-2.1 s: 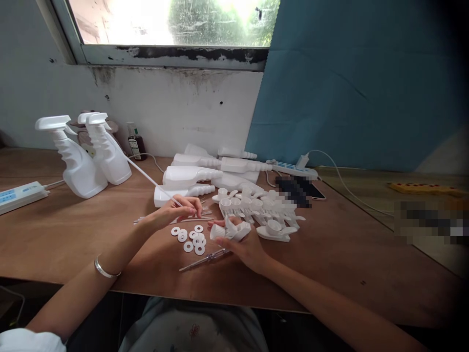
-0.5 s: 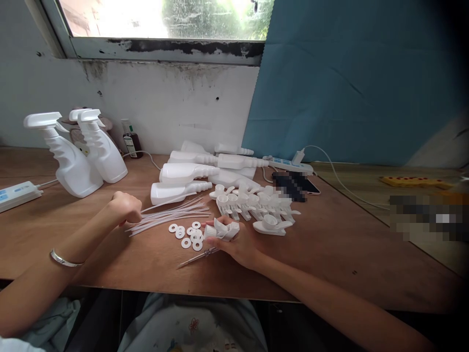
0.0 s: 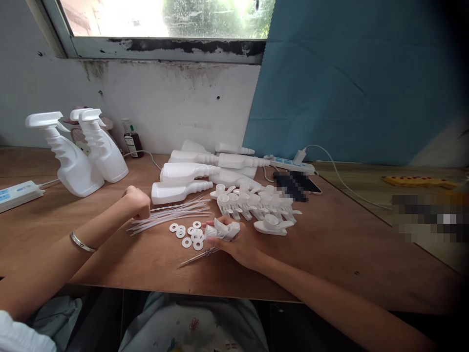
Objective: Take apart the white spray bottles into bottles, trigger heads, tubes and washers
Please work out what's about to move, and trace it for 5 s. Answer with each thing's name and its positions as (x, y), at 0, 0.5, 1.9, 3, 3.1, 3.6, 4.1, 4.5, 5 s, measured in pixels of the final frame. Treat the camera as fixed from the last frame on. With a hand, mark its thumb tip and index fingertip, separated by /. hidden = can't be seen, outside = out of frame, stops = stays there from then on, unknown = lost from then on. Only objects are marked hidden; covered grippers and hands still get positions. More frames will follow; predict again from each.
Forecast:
white trigger spray head: (224, 231) (224, 230) (199, 207) (195, 207) (192, 205) (195, 207) (197, 210) (195, 209) (193, 211)
small clear-handled screwdriver: (201, 256) (201, 256) (203, 255) (222, 213) (222, 210) (217, 221) (214, 224) (214, 223) (221, 213)
left hand: (136, 217)/(138, 217) (154, 212)/(151, 211) (199, 211)/(204, 206) (203, 216)/(204, 208) (202, 212)/(201, 204) (201, 213)/(202, 203) (199, 215)/(203, 205) (199, 214)/(202, 203) (196, 221)/(199, 209)
right hand: (209, 240)/(210, 229) (209, 239)/(209, 229) (217, 253)/(208, 248) (228, 219)/(230, 216) (230, 217)/(232, 215) (224, 233)/(220, 237) (220, 232)/(217, 241) (220, 230)/(218, 233) (229, 214)/(233, 216)

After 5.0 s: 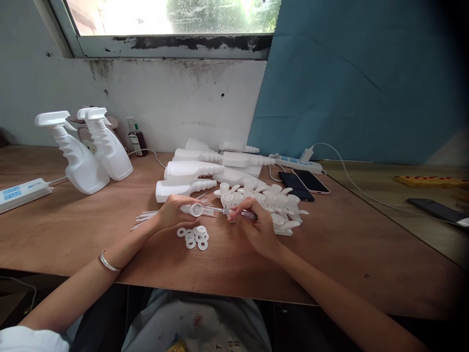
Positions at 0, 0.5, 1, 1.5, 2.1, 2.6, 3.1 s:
white trigger spray head: (196, 209) (196, 207) (197, 211) (192, 214) (194, 222) (191, 202) (228, 178)
small clear-handled screwdriver: (226, 211) (224, 216) (217, 224) (225, 211) (224, 213) (222, 215) (212, 227)
left hand: (200, 219)/(202, 207) (200, 215)/(204, 205) (201, 218)/(203, 211) (202, 222)/(200, 214) (199, 227)/(204, 222) (194, 205)/(201, 196) (242, 181)/(226, 183)
right hand: (234, 213)/(238, 215) (232, 224)/(234, 229) (224, 233)/(223, 241) (232, 213)/(241, 217) (231, 210)/(239, 212) (228, 211)/(238, 213) (214, 230)/(224, 227)

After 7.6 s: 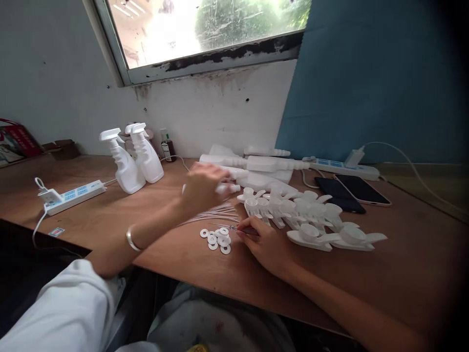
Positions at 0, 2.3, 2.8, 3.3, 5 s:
white trigger spray head: (111, 136) (150, 106) (165, 112) (224, 146) outside
white plastic bottle: (128, 173) (171, 161) (176, 168) (185, 177) (208, 165)
left hand: (227, 183)/(228, 182) (177, 177)/(164, 176) (180, 185)/(166, 181) (181, 190)/(171, 181) (201, 160)/(199, 160)

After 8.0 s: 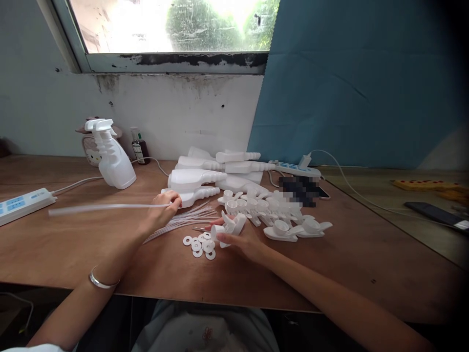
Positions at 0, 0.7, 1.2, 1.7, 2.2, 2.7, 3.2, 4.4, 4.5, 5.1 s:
white trigger spray head: (229, 229) (223, 234) (234, 223) (231, 226) (235, 224) (234, 227) (237, 219) (192, 205) stops
thin white dip tube: (114, 206) (193, 212) (202, 222) (185, 268) (230, 295) (216, 304) (192, 211) hidden hidden hidden
small clear-handled screwdriver: (205, 229) (205, 229) (205, 229) (205, 229) (205, 229) (205, 229) (205, 229) (216, 230) (213, 229) (218, 222)
left hand: (180, 200)/(181, 206) (168, 212)/(173, 216) (193, 227)/(193, 230) (211, 258)/(209, 250) (227, 259)/(225, 266) (231, 259)/(225, 267) (182, 215)/(177, 220) (201, 208)/(199, 202) (199, 206)/(197, 201) (196, 207)/(194, 203)
right hand: (217, 236)/(211, 225) (212, 246)/(208, 234) (222, 223)/(218, 215) (218, 229)/(216, 217) (221, 225)/(220, 213) (219, 228)/(220, 214) (221, 221)/(225, 208) (222, 230)/(223, 232) (220, 231)/(220, 232) (225, 231)/(223, 228)

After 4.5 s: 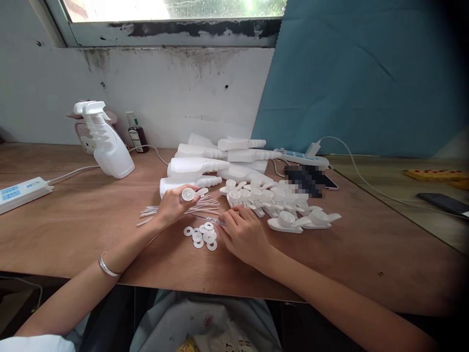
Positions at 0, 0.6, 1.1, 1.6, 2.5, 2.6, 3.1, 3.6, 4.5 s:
white trigger spray head: (191, 195) (191, 196) (200, 205) (202, 218) (201, 213) (201, 211) (203, 212) (205, 221) (204, 219)
small clear-handled screwdriver: (215, 220) (220, 213) (217, 218) (226, 218) (227, 223) (228, 223) (228, 221) (232, 211) (232, 210)
left hand: (200, 197)/(197, 191) (197, 198)/(195, 194) (203, 210)/(200, 211) (211, 223)/(205, 222) (206, 217)/(206, 212) (206, 215)/(205, 211) (207, 214)/(203, 213) (209, 224)/(206, 219) (206, 223)/(201, 221)
right hand: (222, 223)/(222, 224) (228, 224)/(226, 221) (216, 230)/(220, 228) (230, 226)/(235, 232) (231, 229)/(236, 235) (231, 230)/(236, 238) (227, 229)/(234, 242) (238, 211)/(254, 211) (235, 213)/(250, 214)

